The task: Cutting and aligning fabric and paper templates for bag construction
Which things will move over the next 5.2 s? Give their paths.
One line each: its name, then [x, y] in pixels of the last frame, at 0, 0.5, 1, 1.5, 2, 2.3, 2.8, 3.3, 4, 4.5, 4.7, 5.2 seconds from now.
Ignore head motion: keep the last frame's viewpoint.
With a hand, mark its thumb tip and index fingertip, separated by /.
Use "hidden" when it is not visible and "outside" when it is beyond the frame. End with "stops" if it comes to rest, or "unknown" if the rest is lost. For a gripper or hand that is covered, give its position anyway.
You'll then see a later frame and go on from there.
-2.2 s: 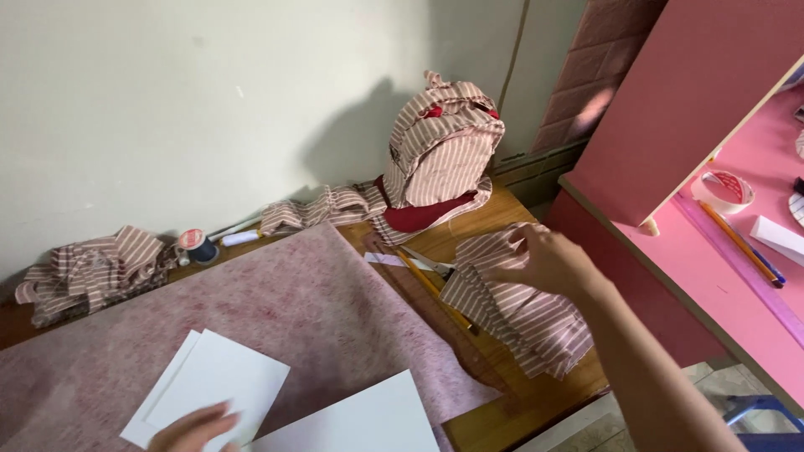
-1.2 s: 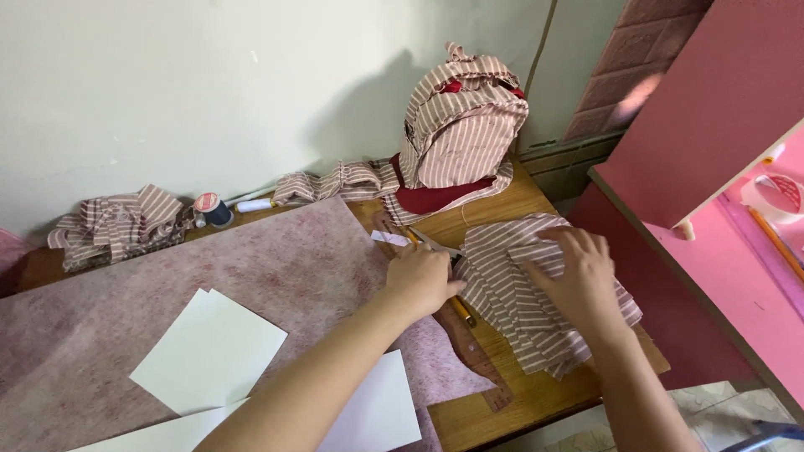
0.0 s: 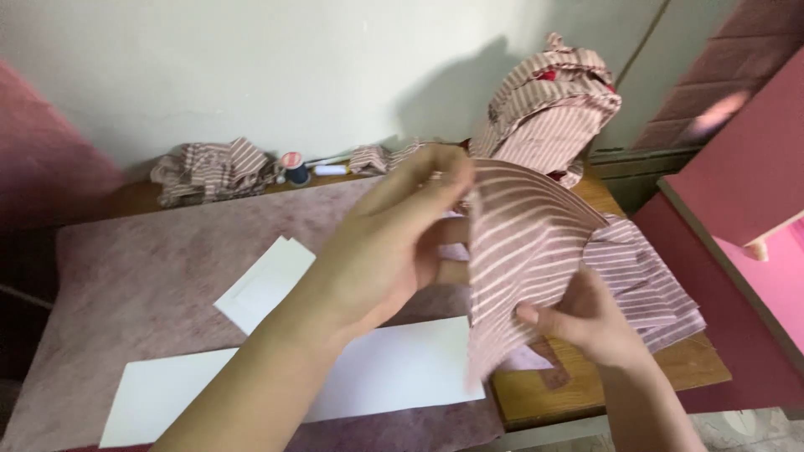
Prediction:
large pink striped fabric piece: [521, 257] [363, 376] [364, 378] [592, 286] [583, 268] [604, 265] [616, 305] [613, 298] stops
small striped fabric rectangle: hidden hidden hidden hidden hidden hidden hidden hidden [662, 261] [581, 220] [533, 255] [409, 352]
left hand: [460, 180]/[466, 191] [252, 384]/[248, 378] [292, 399]/[279, 364] [258, 361]/[271, 347] [382, 322]/[394, 316] [531, 229]/[521, 212] [561, 231]/[556, 229] [568, 238]/[557, 217] [559, 269]/[559, 242] [557, 208]/[572, 181] [489, 210]/[506, 180] [360, 337]/[367, 293]
right hand: [523, 311]/[525, 282] [400, 353]/[437, 354] [397, 354]/[424, 354] [633, 290]/[638, 292] [624, 246]/[632, 228] [707, 213]/[711, 203] [640, 268]/[653, 263] [595, 283]/[616, 269] [651, 272]/[658, 265] [606, 287]/[614, 271] [583, 298]/[581, 261] [460, 354]/[471, 364]

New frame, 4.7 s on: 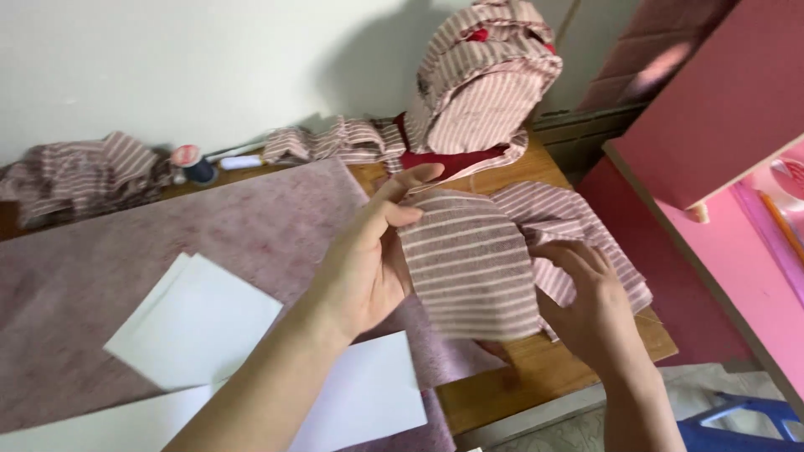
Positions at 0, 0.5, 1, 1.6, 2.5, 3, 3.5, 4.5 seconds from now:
small striped fabric rectangle: [471, 264] [341, 388] [336, 404] [337, 403] [337, 403] [343, 400] [354, 398] [356, 397]
left hand: [416, 215]/[435, 174] [270, 390]/[282, 325] [293, 408]/[280, 371] [286, 409]/[271, 374] [282, 409]/[279, 379] [287, 400]/[284, 374] [298, 398]/[294, 372] [296, 398]/[290, 371]
right hand: [532, 292]/[529, 251] [402, 376]/[416, 385] [373, 391]/[394, 396] [379, 380]/[391, 371] [386, 377]/[392, 365] [397, 385]/[404, 381] [407, 383]/[415, 380] [407, 379]/[417, 381]

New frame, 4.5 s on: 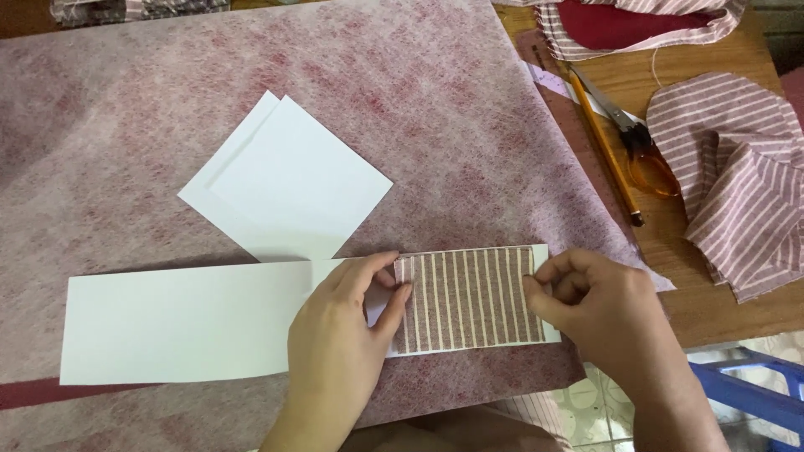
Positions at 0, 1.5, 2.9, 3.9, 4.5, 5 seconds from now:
left hand: [403, 289]/[395, 258] [404, 291]/[393, 249] [421, 289]/[398, 257] [420, 287]/[397, 256] [429, 306]/[405, 256] [424, 307]/[413, 280]
right hand: [526, 291]/[538, 295] [526, 290]/[542, 296] [542, 284]/[554, 294] [541, 286]/[554, 291] [534, 308]/[543, 300] [533, 317]/[538, 307]

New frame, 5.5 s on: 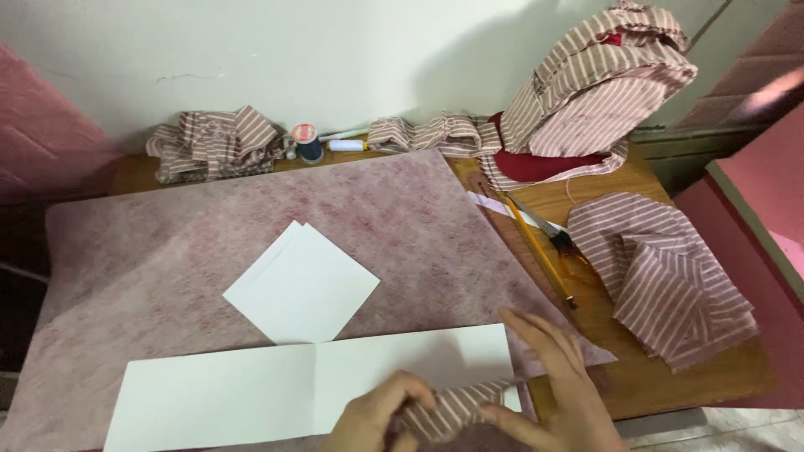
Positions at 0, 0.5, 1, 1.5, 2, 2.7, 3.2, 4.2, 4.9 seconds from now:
small striped fabric rectangle: [455, 409] [547, 391] [532, 405] [475, 328] [474, 361] [435, 314] [432, 290] [400, 307] [412, 306]
small striped fabric rectangle: hidden hidden hidden hidden hidden hidden [378, 275] [300, 250] [300, 250]
long white paper strip: [314, 389] [314, 389] [319, 385] [287, 369] [297, 376] stops
left hand: [403, 431]/[427, 409] [206, 372]/[195, 345] [163, 392]/[124, 384] [137, 430]/[102, 426] [341, 306]/[351, 302] [395, 317]/[399, 310] [377, 281]/[364, 276] [372, 301]/[386, 261] [383, 296]/[389, 272]
right hand: [483, 414]/[505, 320] [579, 367]/[563, 359] [509, 375]/[526, 368] [456, 291]/[465, 283] [488, 347]/[471, 300] [466, 281]/[475, 281] [471, 255]/[474, 260] [435, 279]/[431, 267] [445, 280]/[453, 264]

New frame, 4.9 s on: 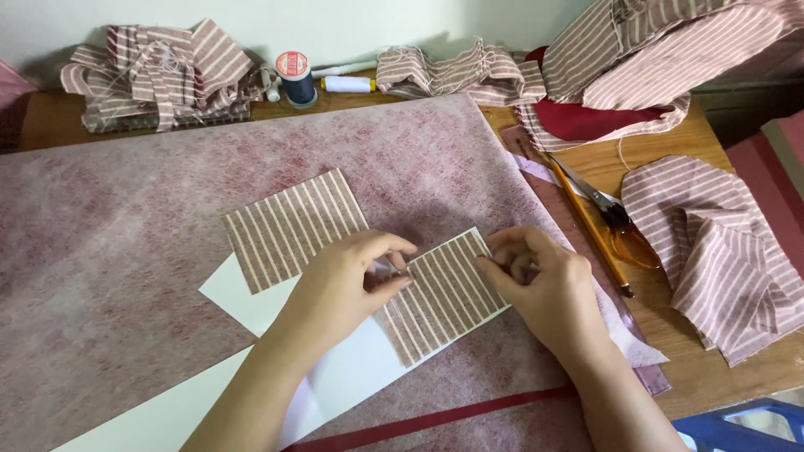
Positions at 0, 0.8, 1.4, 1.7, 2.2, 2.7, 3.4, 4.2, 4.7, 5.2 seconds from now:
left hand: [405, 284]/[412, 254] [404, 284]/[410, 256] [403, 282]/[414, 252] [405, 282]/[416, 254] [403, 281]/[413, 255] [402, 283]/[414, 256] [385, 284]/[391, 265] stops
right hand: [483, 266]/[493, 246] [489, 262]/[497, 242] [484, 266]/[492, 240] [482, 267]/[494, 243] [507, 255]/[515, 240] [494, 278]/[510, 243] [497, 278]/[483, 248] [498, 276]/[482, 249] [501, 267]/[489, 248] [492, 281]/[482, 254]

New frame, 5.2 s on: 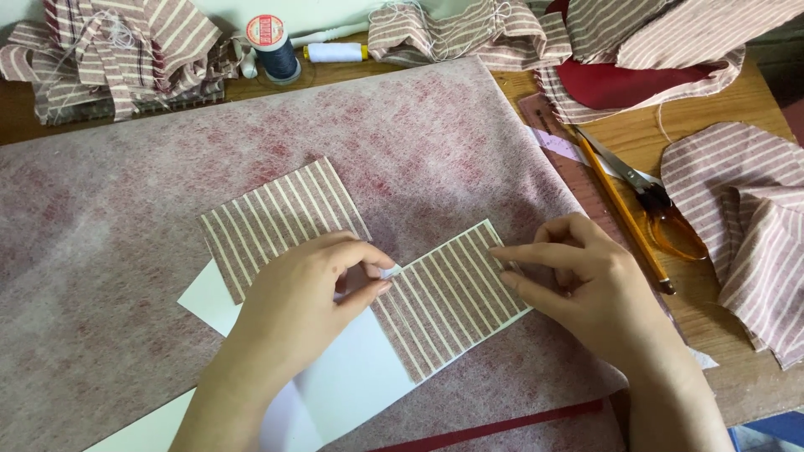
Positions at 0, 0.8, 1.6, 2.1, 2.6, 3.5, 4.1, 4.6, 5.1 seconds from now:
orange-handled scissors: [655, 200] [655, 200] [655, 200] [648, 199] [661, 203] outside outside outside outside
left hand: [386, 287]/[391, 273] [391, 276]/[393, 271] [253, 424]/[283, 386] [287, 427]/[304, 397] [343, 433]/[345, 413] [379, 421]/[371, 415] [366, 420]/[368, 417] stops
right hand: [508, 284]/[496, 252] [527, 261]/[523, 243] [667, 228]/[686, 219] [648, 230]/[674, 227] [679, 243]/[685, 236] outside outside outside outside

